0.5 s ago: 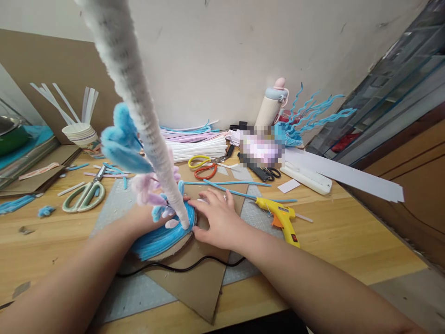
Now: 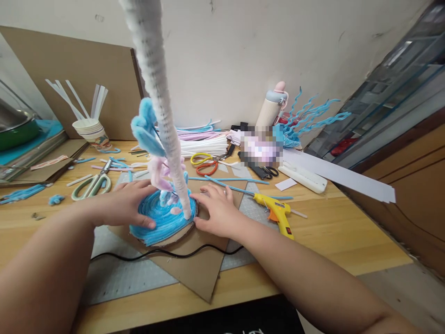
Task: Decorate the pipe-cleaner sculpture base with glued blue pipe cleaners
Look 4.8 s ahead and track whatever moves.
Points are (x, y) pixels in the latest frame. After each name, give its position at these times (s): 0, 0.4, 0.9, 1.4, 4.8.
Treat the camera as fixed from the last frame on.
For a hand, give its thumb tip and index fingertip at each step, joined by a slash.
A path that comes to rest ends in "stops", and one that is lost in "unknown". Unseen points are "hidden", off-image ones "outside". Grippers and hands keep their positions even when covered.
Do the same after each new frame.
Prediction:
left hand: (147, 223)/(159, 193) (141, 239)/(159, 197) (160, 250)/(168, 225) (163, 248)/(168, 233) (182, 194)/(188, 190)
right hand: (194, 221)/(190, 197) (196, 219)/(190, 197) (200, 217)/(190, 196) (199, 218)/(191, 197) (211, 221)/(203, 220)

